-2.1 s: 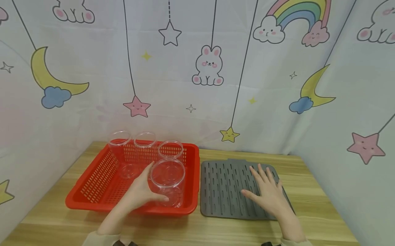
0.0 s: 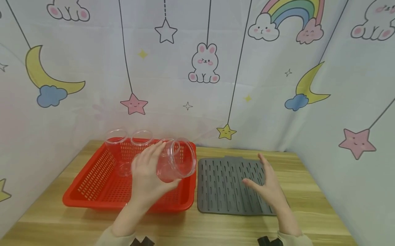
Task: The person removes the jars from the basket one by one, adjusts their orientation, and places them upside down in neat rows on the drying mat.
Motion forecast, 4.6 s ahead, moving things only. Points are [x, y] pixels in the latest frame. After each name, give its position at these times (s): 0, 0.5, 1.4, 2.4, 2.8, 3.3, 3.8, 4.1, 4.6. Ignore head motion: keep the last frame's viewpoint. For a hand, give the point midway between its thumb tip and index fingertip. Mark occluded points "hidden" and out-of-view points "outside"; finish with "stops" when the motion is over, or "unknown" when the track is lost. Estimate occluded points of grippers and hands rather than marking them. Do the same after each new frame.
wide clear plastic jar: [170, 161] [181, 158] [210, 169] [223, 161] [222, 161] [221, 162] [227, 159] [237, 154] [250, 150]
left hand: [171, 160] [192, 158] [219, 170] [196, 155] [196, 155] [199, 156] [207, 155] [220, 150] [235, 147]
right hand: [247, 164] [245, 163] [230, 167] [239, 164] [238, 163] [237, 164] [246, 164] [263, 161] [277, 170]

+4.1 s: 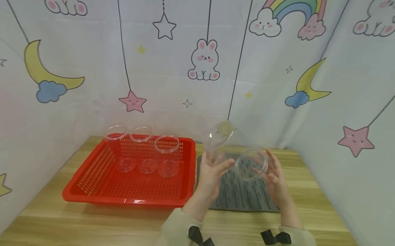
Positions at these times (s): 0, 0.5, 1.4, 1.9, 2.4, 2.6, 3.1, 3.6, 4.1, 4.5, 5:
wide clear plastic jar: [236, 151] [249, 147] [260, 153] [265, 157] [269, 161] stops
left hand: [219, 147] [234, 144] [250, 148] [257, 151] [260, 154] [262, 154] [263, 154] [258, 151] [235, 141] [198, 127] [133, 119]
right hand: [262, 158] [276, 168] [277, 184] [277, 187] stops

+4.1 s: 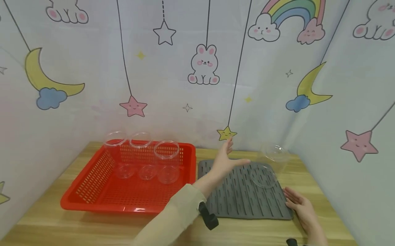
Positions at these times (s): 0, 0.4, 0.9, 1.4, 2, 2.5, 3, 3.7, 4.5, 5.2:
tall clear plastic jar: [120, 155] [120, 155] [120, 155] [120, 155] [120, 155] [120, 154] [118, 154] [110, 139] [143, 145] [177, 163]
left hand: [236, 145] [198, 132] [132, 125] [108, 128] [112, 136] [115, 142] [114, 141] [108, 124] [156, 136] [197, 160]
right hand: [280, 193] [280, 194] [279, 193] [280, 193] [280, 193] [279, 193] [279, 193] [283, 185] [281, 164] [240, 167]

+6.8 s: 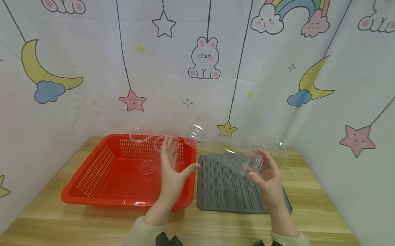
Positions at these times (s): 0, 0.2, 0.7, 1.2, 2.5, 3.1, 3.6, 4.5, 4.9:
tall clear plastic jar: [225, 149] [216, 154] [209, 158] [211, 159] [234, 149] [241, 155] stops
left hand: [181, 147] [182, 145] [188, 147] [188, 147] [228, 145] [237, 148] [239, 149] [241, 146] [241, 144]
right hand: [246, 160] [240, 162] [234, 164] [234, 165] [286, 179] [279, 184] [279, 188] stops

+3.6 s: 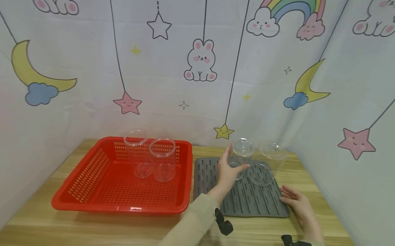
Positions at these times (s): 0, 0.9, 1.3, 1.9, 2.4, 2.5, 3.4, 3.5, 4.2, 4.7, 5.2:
left hand: [236, 152] [238, 149] [238, 147] [236, 146] [235, 138] [230, 133] [152, 116] [144, 118] [128, 134] [134, 140] [135, 141]

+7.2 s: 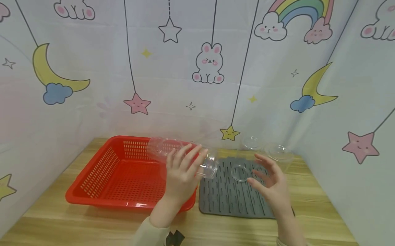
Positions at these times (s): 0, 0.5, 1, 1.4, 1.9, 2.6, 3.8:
tall clear plastic jar: [183, 156] [196, 164] [200, 164] [210, 161] [217, 156] [211, 161] [206, 152]
left hand: [200, 155] [213, 166] [215, 170] [210, 164] [175, 144] [185, 146] [193, 142]
right hand: [248, 167] [224, 172] [222, 174] [231, 170] [239, 169] [233, 171] [275, 170]

